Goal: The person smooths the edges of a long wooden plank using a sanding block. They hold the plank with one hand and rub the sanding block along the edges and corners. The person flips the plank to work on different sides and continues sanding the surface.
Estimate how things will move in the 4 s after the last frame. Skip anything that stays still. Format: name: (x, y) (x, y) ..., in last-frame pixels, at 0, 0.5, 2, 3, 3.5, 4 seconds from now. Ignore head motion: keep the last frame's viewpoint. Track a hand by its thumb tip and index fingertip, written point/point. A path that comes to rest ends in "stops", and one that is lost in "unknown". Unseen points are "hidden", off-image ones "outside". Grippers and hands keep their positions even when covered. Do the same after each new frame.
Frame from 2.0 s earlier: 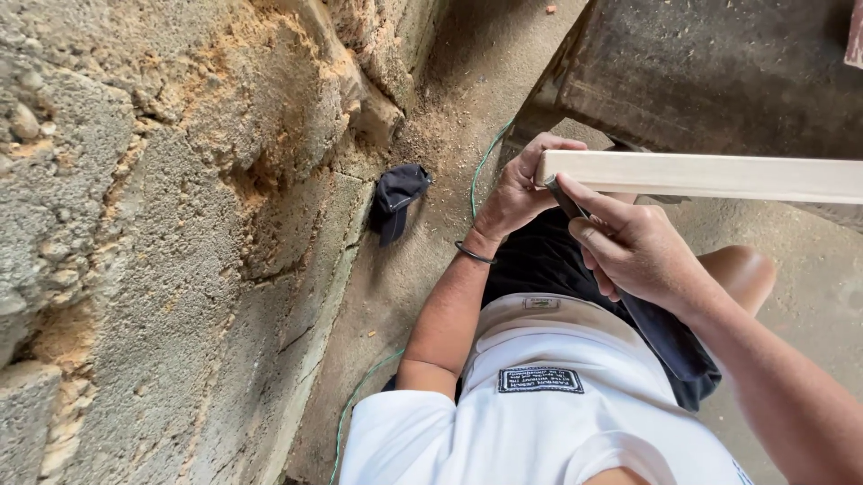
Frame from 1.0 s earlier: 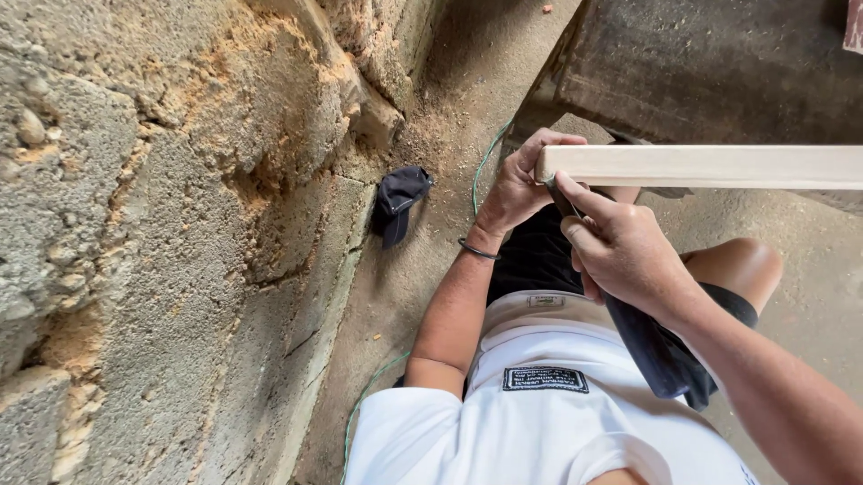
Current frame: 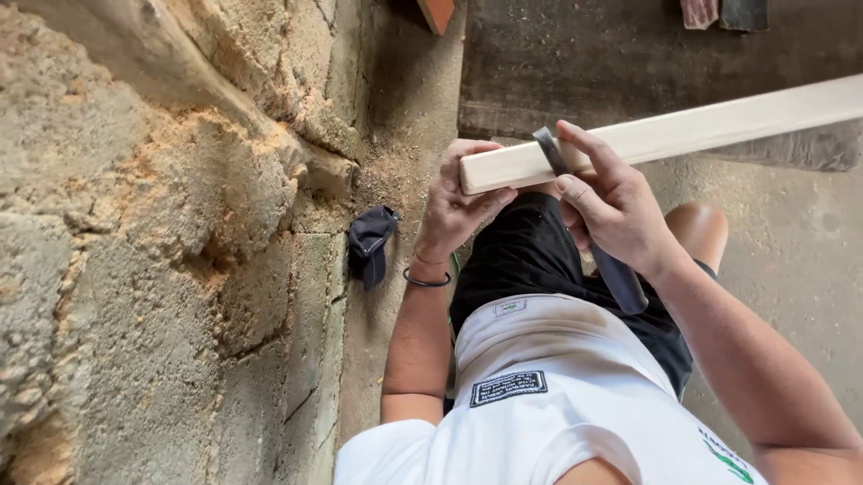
long pale wooden plank: (667, 135) (595, 157) (570, 144) (592, 141) (584, 143) (583, 144)
chisel with dark blue handle: (591, 226) (574, 232) (542, 247) (526, 248) (524, 259) (524, 261)
left hand: (515, 192)/(494, 148) (474, 193)/(488, 157) (465, 191)/(461, 146) (462, 170)/(463, 140) stops
right hand: (563, 181)/(559, 124) (546, 188)/(537, 134) (494, 206)/(462, 168) (467, 192)/(441, 169) (466, 206)/(446, 178) (464, 205)/(447, 183)

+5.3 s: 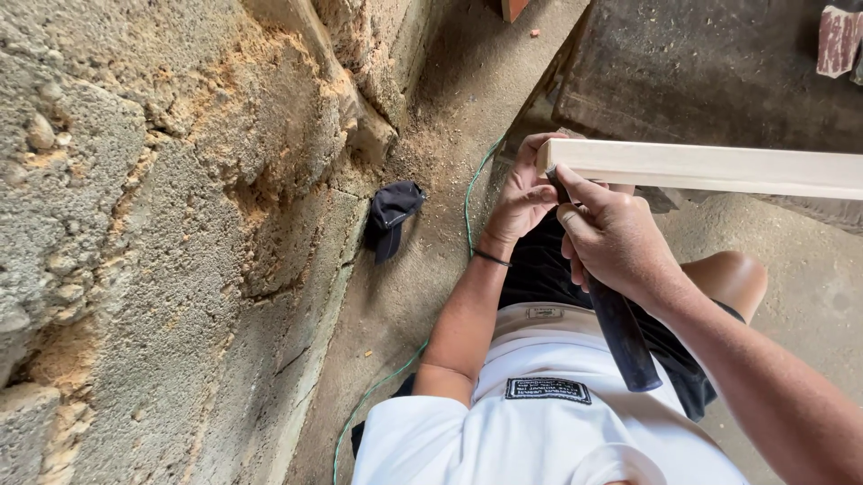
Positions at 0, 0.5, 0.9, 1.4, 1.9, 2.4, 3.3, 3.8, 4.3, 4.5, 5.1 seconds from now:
chisel with dark blue handle: (601, 286) (597, 282) (587, 275) (587, 265) (616, 273) (610, 272) (607, 252) (606, 257) (608, 263) (604, 254) (589, 279)
left hand: (557, 189)/(558, 135) (552, 181)/(556, 134) (547, 174)/(555, 139) (550, 163)/(555, 136) (535, 136)/(556, 140) (557, 179)/(555, 132) (548, 158)/(551, 135) (550, 162)/(553, 135) (552, 164)/(554, 134) (548, 161)/(549, 143) (522, 143)/(563, 131)
right hand: (563, 212)/(544, 173) (559, 205)/(539, 171) (549, 194)/(541, 164) (551, 181)/(546, 153) (575, 198)/(560, 165) (569, 200)/(553, 168) (570, 179)/(551, 148) (570, 185)/(547, 154) (569, 191)/(548, 160) (568, 179)/(542, 152) (564, 212)/(547, 172)

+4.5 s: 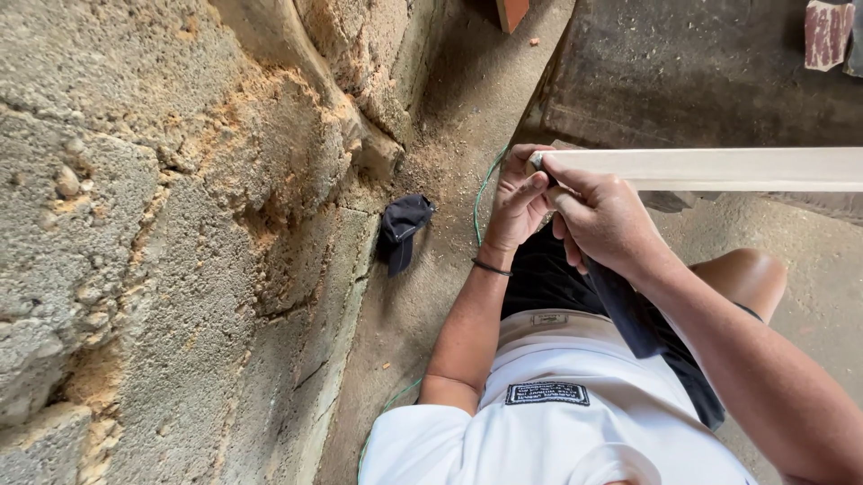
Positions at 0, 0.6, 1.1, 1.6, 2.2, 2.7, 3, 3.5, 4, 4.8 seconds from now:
long pale wooden plank: (699, 168) (681, 169) (665, 163) (678, 168) (679, 165) (694, 161) (691, 153) (764, 149) (759, 150) (756, 139)
chisel with dark blue handle: (593, 263) (581, 288) (558, 284) (547, 272) (539, 281) (568, 253) (642, 264) (698, 256) (726, 202) (731, 178)
left hand: (539, 172)/(539, 155) (509, 158)/(550, 143) (531, 185)/(541, 141) (529, 176)/(542, 148) (526, 176)/(542, 141) (523, 160)/(538, 142) (539, 178)/(546, 138) (588, 151)/(601, 127) (609, 177)/(601, 132) (601, 164)/(597, 129)
right hand: (552, 191)/(527, 166) (551, 224)/(533, 185) (530, 212)/(535, 196) (528, 203)/(535, 193) (528, 216)/(541, 206) (551, 188)/(551, 172) (614, 225)/(618, 186) (649, 211)/(642, 170) (656, 189)/(627, 158) (643, 171)/(637, 180)

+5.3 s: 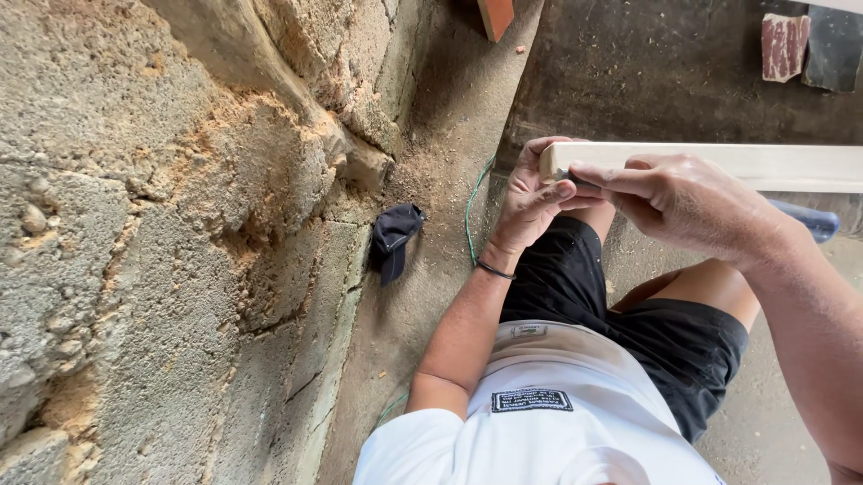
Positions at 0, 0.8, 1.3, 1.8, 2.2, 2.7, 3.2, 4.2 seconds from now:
long pale wooden plank: (715, 162) (752, 166) (859, 148) (783, 132) (755, 144) (732, 128) (730, 128) outside
chisel with dark blue handle: (699, 202) (710, 119) (651, 31) (661, 13) stops
worn reddish sandpaper piece: (783, 47) (783, 47) (783, 47) (791, 23) (502, 63) (438, 45) (483, 79) hidden
left hand: (570, 190)/(563, 147) (558, 170)/(555, 148) (573, 129)/(563, 117) (465, 53)/(471, 63) (479, 72)/(491, 16) (444, 48)/(443, 34) (491, 81)/(463, 53) (449, 86)/(451, 63)
right hand: (618, 193)/(609, 200) (635, 104)/(602, 61) (725, 10)/outside (813, 3)/outside (522, 64)/(520, 58) (574, 129)/(598, 83) (566, 133)/(595, 91) (572, 121)/(591, 86)

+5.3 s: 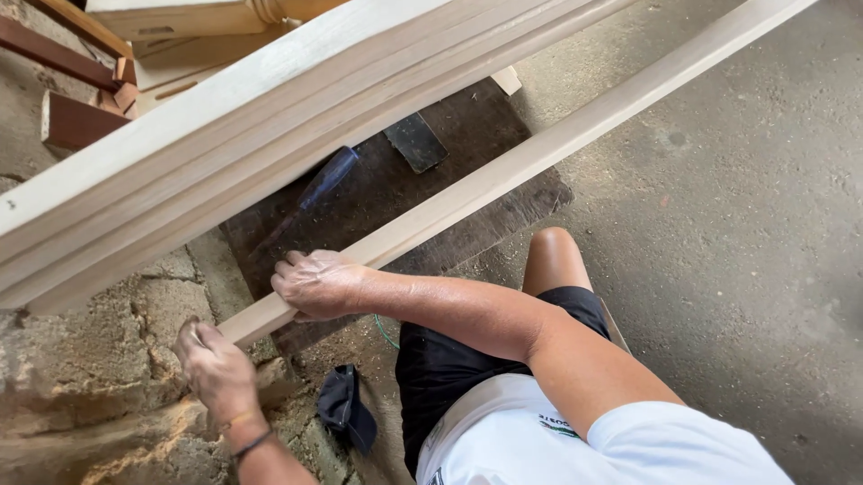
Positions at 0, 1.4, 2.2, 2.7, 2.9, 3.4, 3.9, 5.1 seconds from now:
long pale wooden plank: (526, 159) (401, 239) (392, 243) (380, 245) (378, 248) (520, 164) (510, 170) (389, 240)
worn reddish sandpaper piece: (193, 327) (138, 359) (172, 347) (191, 340) (190, 361) (182, 338) (179, 335) (222, 370)
left hand: (200, 323)/(206, 323) (152, 348)/(169, 342) (202, 315)/(194, 309) (162, 313)/(179, 312) (182, 345)/(170, 343) (194, 333)/(186, 320) (189, 341)/(207, 338) (226, 375)/(204, 365)

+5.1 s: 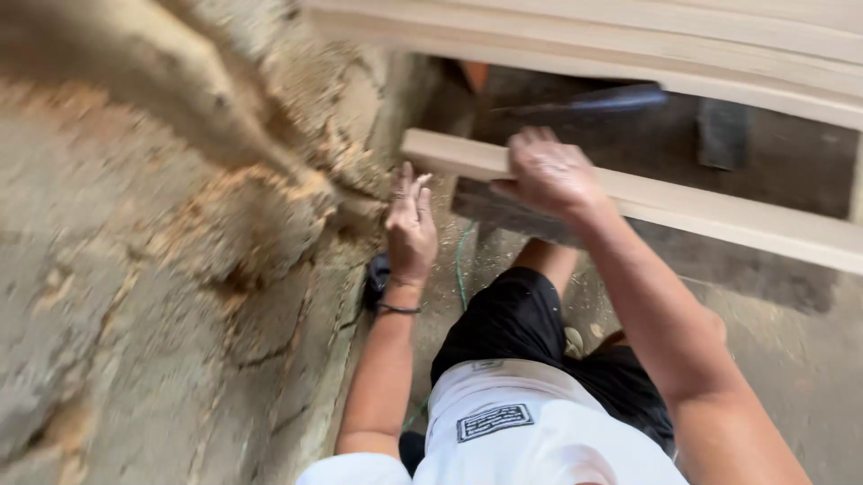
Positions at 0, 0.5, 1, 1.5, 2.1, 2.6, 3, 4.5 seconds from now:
long pale wooden plank: (634, 197) (618, 196) (623, 195) (625, 198) (626, 193) (626, 196) (623, 194) (797, 232)
worn reddish sandpaper piece: (421, 182) (403, 132) (413, 146) (406, 127) (405, 127) (404, 127) hidden (412, 125)
left hand: (415, 189)/(407, 166) (412, 140)/(410, 128) (414, 153)/(410, 134) (410, 139)/(408, 123) (418, 151)/(413, 125) (411, 134)/(406, 119) (416, 151)/(410, 125) (419, 139)/(411, 132)

